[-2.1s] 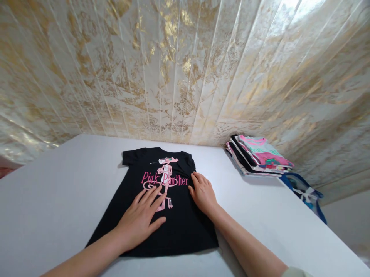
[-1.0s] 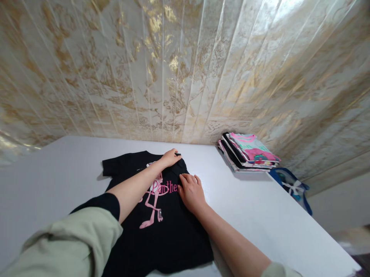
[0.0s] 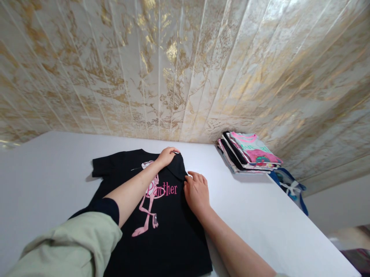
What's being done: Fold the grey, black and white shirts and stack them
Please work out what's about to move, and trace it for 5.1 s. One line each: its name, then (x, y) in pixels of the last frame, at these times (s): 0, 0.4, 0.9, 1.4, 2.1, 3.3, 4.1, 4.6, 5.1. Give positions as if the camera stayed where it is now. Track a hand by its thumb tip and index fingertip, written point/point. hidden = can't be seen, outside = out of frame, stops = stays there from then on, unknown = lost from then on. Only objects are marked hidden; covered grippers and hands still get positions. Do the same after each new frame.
left hand: (172, 154)/(179, 153) (174, 157)/(180, 158) (176, 156)/(183, 156) (174, 156)/(180, 157) (175, 159)/(181, 155) (169, 182)/(171, 172) (168, 183)/(170, 173) (108, 162)/(105, 161) (99, 167)/(99, 171)
right hand: (186, 182)/(183, 177) (181, 186)/(178, 180) (189, 181)/(182, 179) (191, 183)/(184, 179) (189, 183)/(183, 182) (187, 183)/(184, 184) (171, 167)/(174, 158) (169, 168)/(174, 158) (150, 169)/(153, 159)

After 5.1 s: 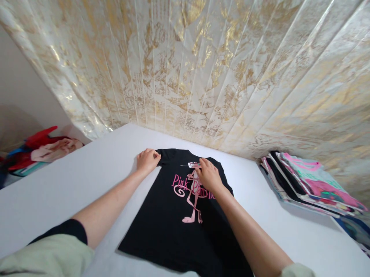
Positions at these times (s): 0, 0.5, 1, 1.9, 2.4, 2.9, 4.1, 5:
left hand: (159, 156)/(158, 158) (160, 151)/(159, 149) (159, 157)/(158, 161) (160, 159)/(156, 164) (160, 158)/(156, 153) (162, 156)/(163, 154) (165, 154)/(169, 148) (166, 163)/(170, 165)
right hand: (196, 168)/(198, 160) (163, 177)/(164, 165) unknown

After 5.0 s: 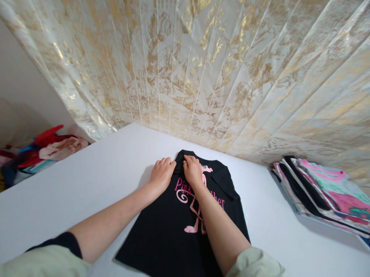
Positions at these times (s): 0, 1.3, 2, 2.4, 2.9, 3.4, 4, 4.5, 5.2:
left hand: (170, 168)/(174, 169) (168, 169)/(169, 167) (184, 177)/(182, 163) (185, 176)/(181, 162) (174, 160)/(175, 165) (171, 157)/(173, 161) stops
right hand: (186, 162)/(184, 157) (180, 158)/(181, 152) (235, 168)/(231, 161) (212, 181)/(217, 170) (231, 178)/(228, 171) (237, 179)/(233, 174) (227, 168)/(224, 166) (234, 166)/(229, 165) (233, 170)/(233, 168)

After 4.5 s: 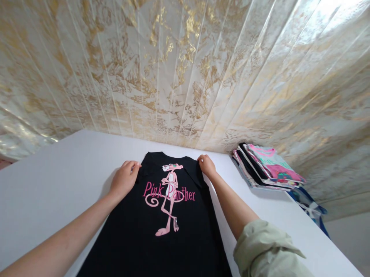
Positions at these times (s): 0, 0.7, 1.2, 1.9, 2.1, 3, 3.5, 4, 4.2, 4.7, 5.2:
black Pink Panther T-shirt: (166, 209) (167, 208) (168, 208) (167, 208) (166, 207) (167, 202) (167, 201) (169, 202) stops
left hand: (138, 164)/(140, 168) (138, 164)/(141, 167) (144, 171)/(148, 168) (156, 161)/(155, 154) (162, 164)/(158, 155) (162, 160)/(164, 156) (171, 176)/(175, 167) (172, 177)/(176, 169) (173, 176)/(176, 166) (203, 202)/(200, 188) (206, 168)/(202, 167)
right hand: (202, 160)/(199, 160) (202, 163)/(202, 162) (199, 181)/(198, 172) (189, 169)/(196, 162) (189, 168)/(197, 161) (170, 179)/(172, 166) (171, 181)/(173, 168) (200, 252)/(198, 219) (208, 262)/(206, 227) (228, 225)/(225, 222) (223, 230)/(225, 232)

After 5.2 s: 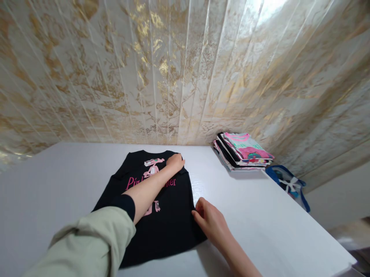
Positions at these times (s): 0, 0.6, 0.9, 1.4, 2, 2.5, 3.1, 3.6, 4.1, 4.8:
black Pink Panther T-shirt: (149, 194) (151, 193) (146, 194) (143, 195) stops
left hand: (184, 161)/(182, 161) (179, 161)/(179, 163) (170, 158)/(168, 158) (162, 160)/(160, 159) (160, 161)/(162, 161) (170, 165)/(170, 156) (171, 164)/(170, 157) (154, 234)/(160, 206) (153, 237)/(160, 209) (153, 239)/(159, 209)
right hand: (197, 212)/(198, 213) (190, 217)/(188, 204) (178, 227)/(170, 208) (153, 236)/(141, 219) (141, 248)/(139, 236) (145, 243)/(140, 242) (171, 205)/(163, 199) (170, 207)/(167, 192) (174, 251)/(162, 238) (162, 179)/(163, 169)

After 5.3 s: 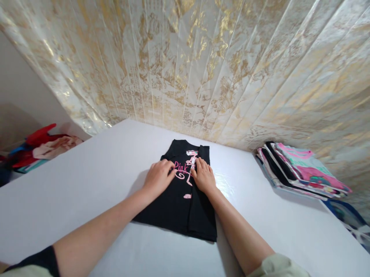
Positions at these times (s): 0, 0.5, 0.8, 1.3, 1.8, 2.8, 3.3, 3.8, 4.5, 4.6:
black Pink Panther T-shirt: (183, 180) (182, 180) (182, 180) (183, 181) (190, 181) (195, 183) (194, 184) stops
left hand: (174, 171)/(174, 171) (160, 164)/(158, 165) (160, 163)/(159, 163) (164, 170)/(161, 166) (172, 181)/(173, 178) (190, 206)/(189, 207) (179, 187)/(174, 192) (179, 180)/(175, 181) (185, 181)/(185, 172) (183, 176)/(185, 169)
right hand: (192, 169)/(196, 159) (176, 156)/(175, 154) (167, 153)/(167, 153) (164, 155)/(168, 150) (182, 151)/(183, 147) (194, 160)/(193, 155) (195, 160)/(194, 155) (195, 161)/(193, 155) (196, 160)/(196, 160) (195, 161)/(195, 162)

